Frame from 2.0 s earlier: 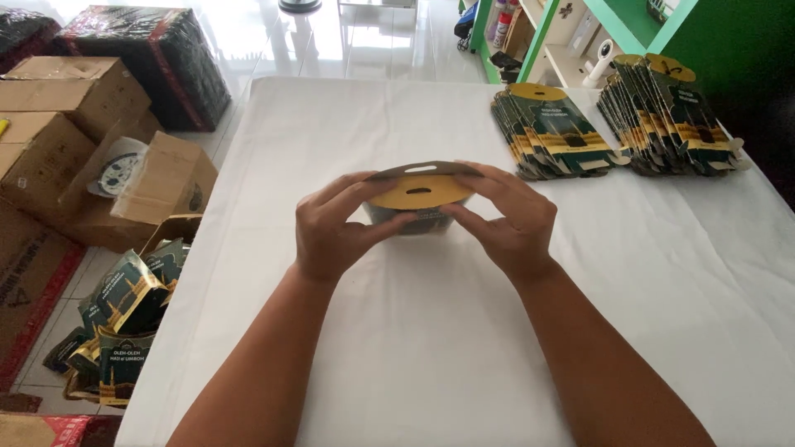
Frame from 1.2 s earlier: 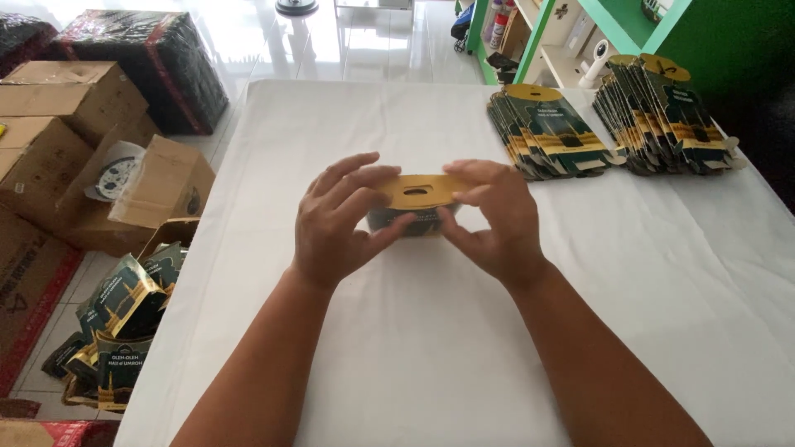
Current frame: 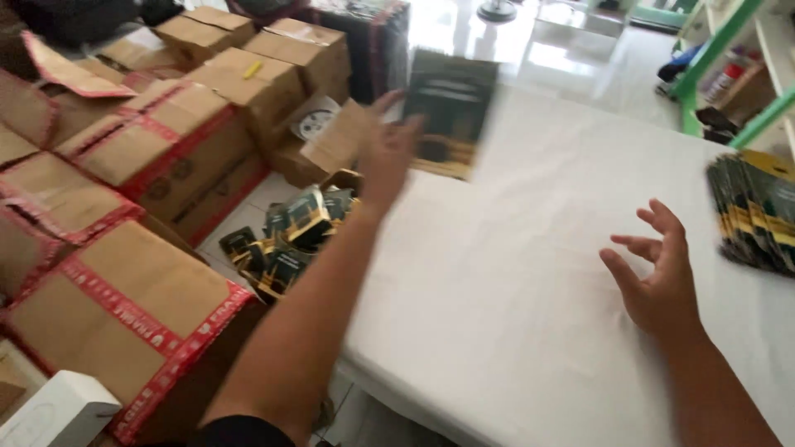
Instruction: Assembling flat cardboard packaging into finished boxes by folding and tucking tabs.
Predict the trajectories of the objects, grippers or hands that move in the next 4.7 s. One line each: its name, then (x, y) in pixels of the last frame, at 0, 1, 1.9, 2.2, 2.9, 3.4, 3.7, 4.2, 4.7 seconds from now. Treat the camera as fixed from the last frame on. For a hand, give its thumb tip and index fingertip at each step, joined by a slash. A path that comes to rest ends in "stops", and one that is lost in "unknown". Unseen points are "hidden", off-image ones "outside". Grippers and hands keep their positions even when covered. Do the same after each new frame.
green and gold cardboard gift box: (447, 114) (385, 196) stops
green and gold cardboard gift box: (770, 199) outside (628, 229) (653, 203) (667, 219) (693, 225) (679, 226) (676, 216) (695, 216)
left hand: (418, 118)/(403, 94) (580, 256)/(574, 228) (588, 196)/(588, 206) (610, 195)/(614, 199) (635, 263)/(610, 180) (639, 254)/(638, 183) (612, 231)/(618, 218) (615, 203)/(637, 183) (638, 257)/(644, 208)
right hand: (607, 252)/(651, 203) (737, 221)/(775, 204) (666, 216)/(670, 231) (678, 228)/(658, 210) (664, 238)/outside (665, 245)/(674, 218) (654, 246)/(652, 226) (645, 267)/(679, 235) (620, 260)/(688, 240)

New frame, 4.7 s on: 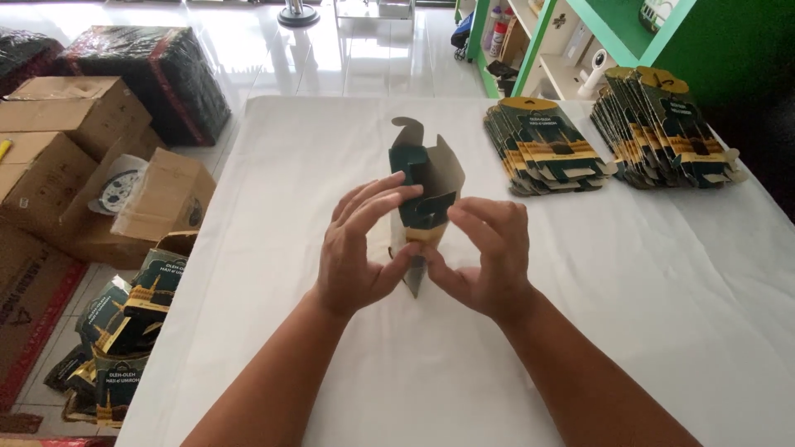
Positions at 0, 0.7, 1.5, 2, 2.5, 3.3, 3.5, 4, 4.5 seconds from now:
green and gold cardboard gift box: (422, 205) (424, 204) (446, 195) (408, 195) (413, 193) (434, 212) (435, 213) (434, 215) (409, 216)
left hand: (421, 247)/(403, 201) (422, 242)/(413, 230) (421, 234)/(411, 193) (417, 242)/(420, 226) (414, 240)/(411, 235) (415, 233)/(403, 220) (419, 235)/(401, 228) (422, 243)/(394, 242) (399, 230)/(410, 210)
right hand: (418, 250)/(448, 217) (419, 238)/(415, 229) (468, 205)/(471, 185) (426, 239)/(426, 233) (424, 238)/(413, 229) (432, 227)/(444, 210) (433, 222)/(438, 224) (433, 221)/(443, 237) (428, 231)/(419, 205)

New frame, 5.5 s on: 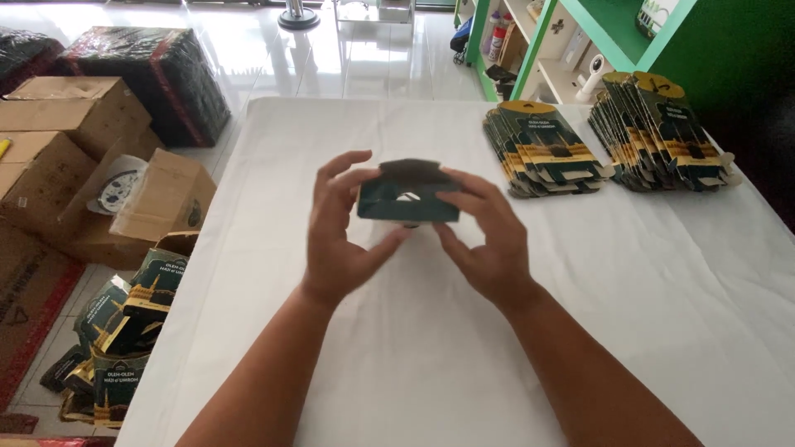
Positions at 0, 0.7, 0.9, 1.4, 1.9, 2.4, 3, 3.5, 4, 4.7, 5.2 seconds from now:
green and gold cardboard gift box: (407, 196) (403, 203) (412, 221) (432, 221) (428, 213) (424, 211) (419, 220) (420, 221) (425, 171) (410, 208) (400, 214)
left hand: (410, 226)/(379, 172) (425, 261)/(366, 163) (448, 272)/(400, 175) (441, 282)/(438, 235) (437, 270)/(417, 223) (445, 261)/(421, 210) (426, 257)/(393, 199) (433, 258)/(405, 207) (391, 205)/(344, 166) (427, 242)/(379, 166) (432, 261)/(373, 156)
right hand: (434, 222)/(437, 191) (418, 243)/(436, 205) (440, 235)/(442, 215) (452, 227)/(452, 177) (439, 229)/(450, 176) (403, 259)/(455, 170) (427, 250)/(449, 184) (429, 249)/(452, 205) (467, 194)/(540, 146) (462, 203)/(451, 170) (430, 217)/(421, 211)

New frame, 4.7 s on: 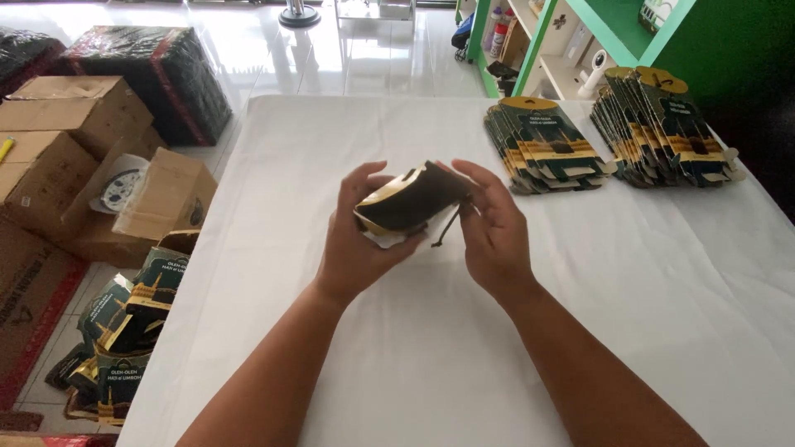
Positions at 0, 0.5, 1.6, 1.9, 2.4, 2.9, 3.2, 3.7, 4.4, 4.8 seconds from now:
green and gold cardboard gift box: (410, 205) (401, 211) (409, 217) (415, 209) (413, 214) (414, 216) (415, 219) (418, 221) (413, 204) (110, 227)
left hand: (427, 240)/(379, 164) (433, 258)/(373, 153) (433, 245)/(378, 168) (400, 216)/(397, 193) (402, 219)/(387, 202) (399, 219)/(388, 177) (401, 218)/(396, 213) (411, 228)/(407, 224) (396, 252)/(374, 199) (77, 248)/(58, 236)
right hand: (462, 200)/(451, 167) (430, 214)/(422, 208) (453, 213)/(449, 201) (446, 210)/(441, 185) (441, 216)/(450, 188) (433, 223)/(451, 183) (429, 226)/(448, 212) (436, 225)/(438, 211) (404, 262)/(417, 229) (416, 257)/(414, 236)

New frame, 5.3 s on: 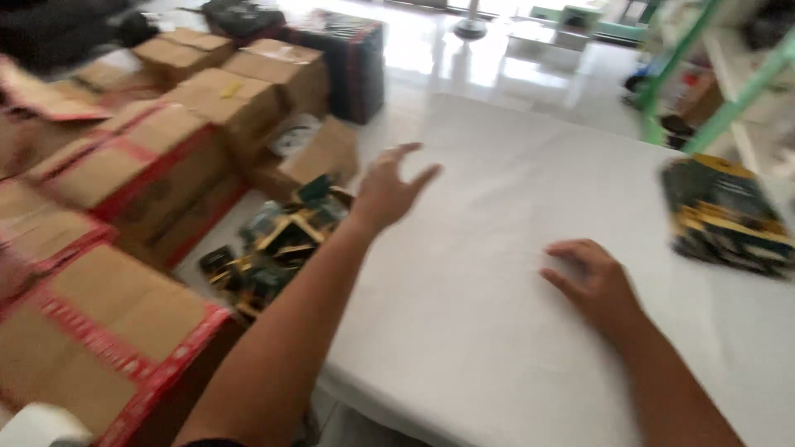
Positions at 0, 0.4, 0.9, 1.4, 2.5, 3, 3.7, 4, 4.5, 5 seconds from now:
green and gold cardboard gift box: (739, 207) (739, 207) (741, 216) (555, 233) (598, 218) (596, 225) (604, 212) (608, 221) (608, 228) (604, 222)
left hand: (437, 165)/(420, 144) (552, 248)/(541, 222) (553, 251)/(542, 223) (515, 193)/(542, 214) (588, 236)/(566, 197) (584, 236)/(559, 196) (596, 265)/(578, 172) (594, 274)/(572, 175) (585, 239)/(589, 222) (581, 220)/(582, 212)
right hand: (543, 269)/(549, 252) (597, 237)/(614, 228) (698, 225)/(728, 206) (619, 239)/(615, 227) (614, 235)/(627, 211) (606, 236)/(622, 220) (616, 238)/(642, 190) (602, 256)/(617, 235) (617, 246)/(620, 227) (631, 242)/(628, 227)

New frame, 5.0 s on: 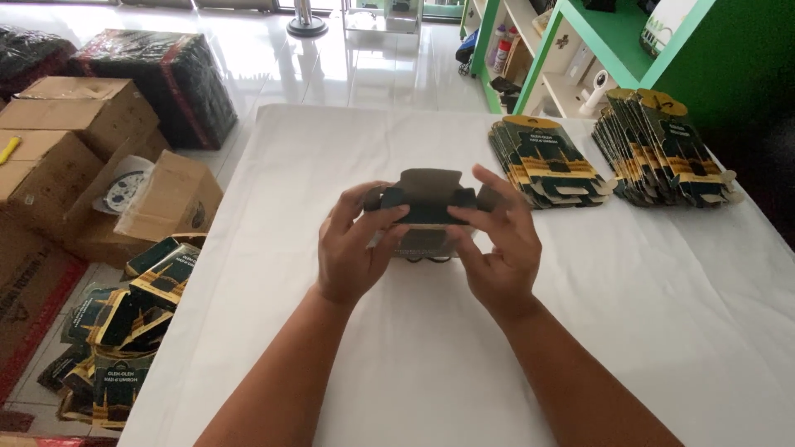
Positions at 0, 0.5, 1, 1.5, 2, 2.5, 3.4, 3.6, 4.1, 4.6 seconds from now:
green and gold cardboard gift box: (426, 217) (415, 201) (434, 208) (421, 198) (417, 195) (422, 199) (420, 193) (414, 212) (447, 205) (425, 209)
left hand: (407, 220)/(407, 210) (402, 217)/(415, 188) (445, 291)/(449, 220) (429, 256)/(414, 220) (429, 256)/(405, 225) (434, 247)/(411, 223) (435, 252)/(422, 229) (386, 228)/(345, 155) (431, 237)/(424, 203) (428, 250)/(425, 220)
right hand: (455, 228)/(451, 214) (425, 262)/(434, 239) (431, 263)/(440, 230) (431, 259)/(451, 214) (416, 258)/(421, 230) (431, 241)/(433, 219) (415, 255)/(435, 236) (438, 235)/(463, 222) (454, 222)/(454, 200) (425, 259)/(425, 239)

